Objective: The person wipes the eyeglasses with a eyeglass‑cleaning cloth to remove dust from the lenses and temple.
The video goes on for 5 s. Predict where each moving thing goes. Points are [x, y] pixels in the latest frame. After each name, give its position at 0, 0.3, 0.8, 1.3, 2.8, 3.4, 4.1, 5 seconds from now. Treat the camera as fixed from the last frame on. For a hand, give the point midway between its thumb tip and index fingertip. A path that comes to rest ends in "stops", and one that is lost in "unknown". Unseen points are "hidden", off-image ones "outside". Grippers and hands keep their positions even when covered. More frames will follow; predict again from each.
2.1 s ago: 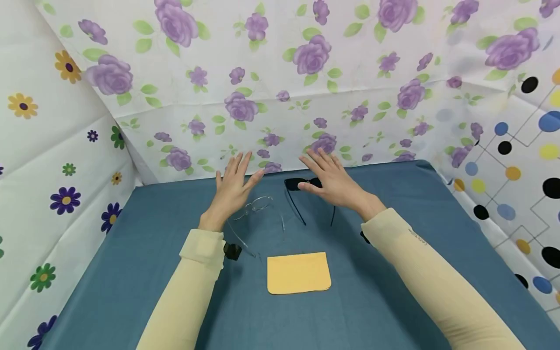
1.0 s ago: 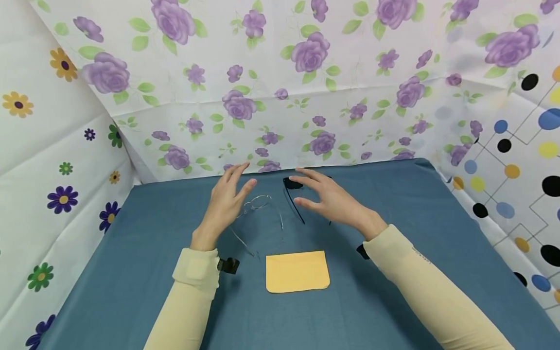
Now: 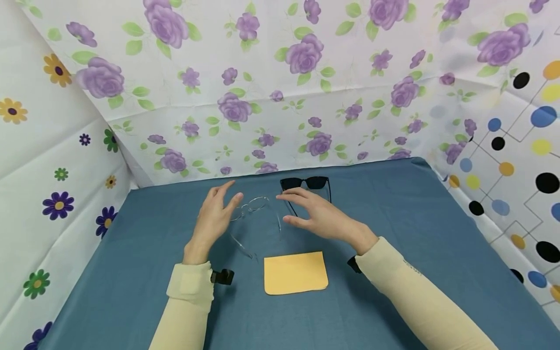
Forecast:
thin metal-framed eyeglasses: [248, 204] [248, 204] [248, 204] [248, 204] [246, 205] [246, 205] [247, 203] [260, 211]
yellow cleaning cloth: [296, 273] [296, 273] [296, 273] [296, 273] [296, 274] [296, 274] [295, 274] [291, 263]
left hand: [236, 187] [232, 188] [228, 198] [224, 208] [223, 222] [224, 224] [224, 210] [237, 200]
right hand: [278, 209] [276, 215] [273, 226] [274, 240] [283, 258] [289, 259] [286, 256] [281, 252]

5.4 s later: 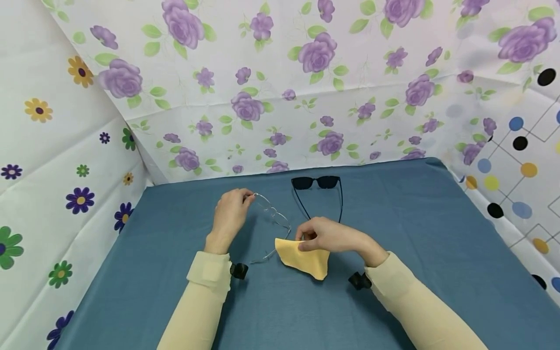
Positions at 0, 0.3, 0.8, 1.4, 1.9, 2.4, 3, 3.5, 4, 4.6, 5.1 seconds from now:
thin metal-framed eyeglasses: [273, 210] [274, 211] [266, 200] [275, 202] [270, 216] [275, 218] [291, 223] [292, 224] [292, 225] [282, 223] [287, 229]
yellow cleaning cloth: [304, 258] [306, 255] [309, 237] [312, 217] [310, 207] [308, 198] [303, 210] [298, 206] [296, 209] [288, 206] [294, 212]
left hand: [253, 197] [257, 196] [259, 191] [257, 185] [254, 189] [258, 187] [268, 193] [270, 197] [267, 197] [260, 191] [269, 195]
right hand: [294, 247] [295, 243] [299, 225] [302, 206] [300, 195] [300, 186] [287, 197] [282, 203] [279, 209] stops

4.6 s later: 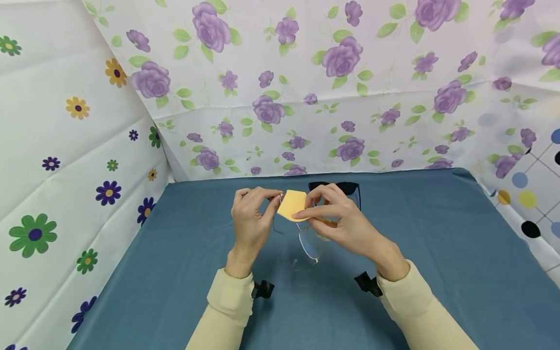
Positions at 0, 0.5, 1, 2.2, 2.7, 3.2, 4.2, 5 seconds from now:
thin metal-framed eyeglasses: [299, 227] [304, 234] [298, 229] [298, 228] [307, 229] [304, 229] [298, 224] [290, 215]
yellow cleaning cloth: [306, 211] [312, 217] [317, 214] [310, 217] [309, 211] [315, 215] [321, 219] [320, 219]
left hand: [279, 194] [286, 199] [282, 196] [279, 193] [282, 199] [283, 197] [277, 193] [267, 188]
right hand: [299, 217] [298, 213] [302, 208] [299, 217] [297, 211] [300, 209] [305, 207] [313, 202]

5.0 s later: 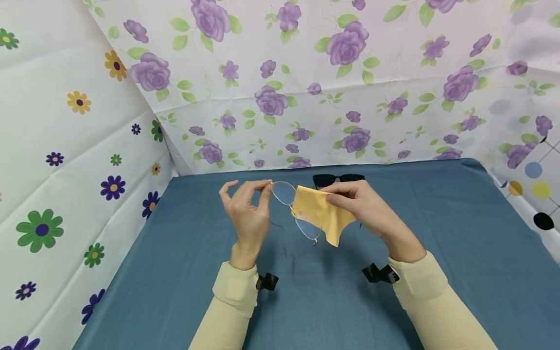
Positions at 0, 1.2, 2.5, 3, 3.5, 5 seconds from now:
thin metal-framed eyeglasses: [293, 209] [284, 202] [296, 195] [302, 189] stops
yellow cleaning cloth: [324, 213] [309, 223] [315, 212] [322, 205] stops
left hand: [270, 182] [258, 180] [272, 176] [274, 174] [301, 189] [301, 190]
right hand: [317, 196] [309, 202] [316, 197] [323, 191] [326, 187] [322, 188]

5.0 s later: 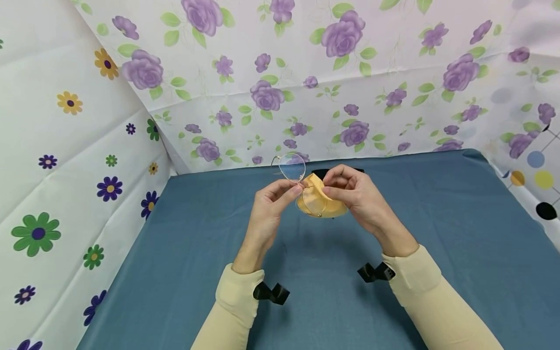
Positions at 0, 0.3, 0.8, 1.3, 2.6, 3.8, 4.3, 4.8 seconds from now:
thin metal-framed eyeglasses: [301, 183] [299, 183] [290, 179] [288, 179] [288, 179] [286, 179] [279, 178] [271, 177]
yellow cleaning cloth: [319, 198] [319, 199] [313, 187] [315, 195] [322, 205] [313, 201] [324, 207] [321, 218]
left hand: [298, 187] [298, 188] [291, 182] [289, 184] [289, 184] [287, 185] [278, 181] [269, 177]
right hand: [319, 185] [318, 185] [309, 188] [299, 197] [302, 192] [297, 198] [304, 193] [299, 202]

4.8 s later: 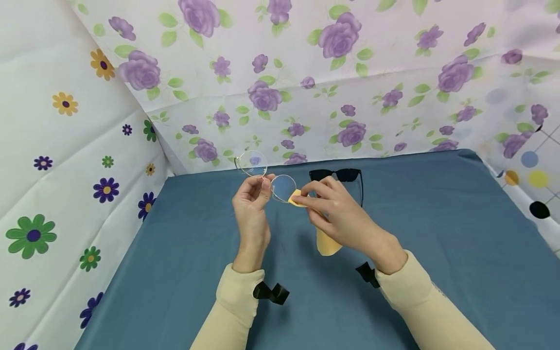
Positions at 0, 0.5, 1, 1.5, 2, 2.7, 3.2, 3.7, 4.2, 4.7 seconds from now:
thin metal-framed eyeglasses: [269, 178] [271, 178] [275, 179] [286, 181] [281, 181] [266, 177] [279, 180] [268, 177] [264, 177] [278, 180]
yellow cleaning cloth: [318, 218] [308, 217] [324, 208] [311, 200] [304, 200] [301, 203] [300, 196] [303, 210] [305, 208] [306, 198]
left hand: [267, 178] [271, 179] [274, 182] [286, 186] [283, 186] [266, 180] [280, 184] [267, 180] [262, 179] [276, 182]
right hand: [297, 203] [290, 204] [308, 183] [300, 192] [290, 200] [291, 208] [292, 200] [292, 206] [292, 205] [296, 195]

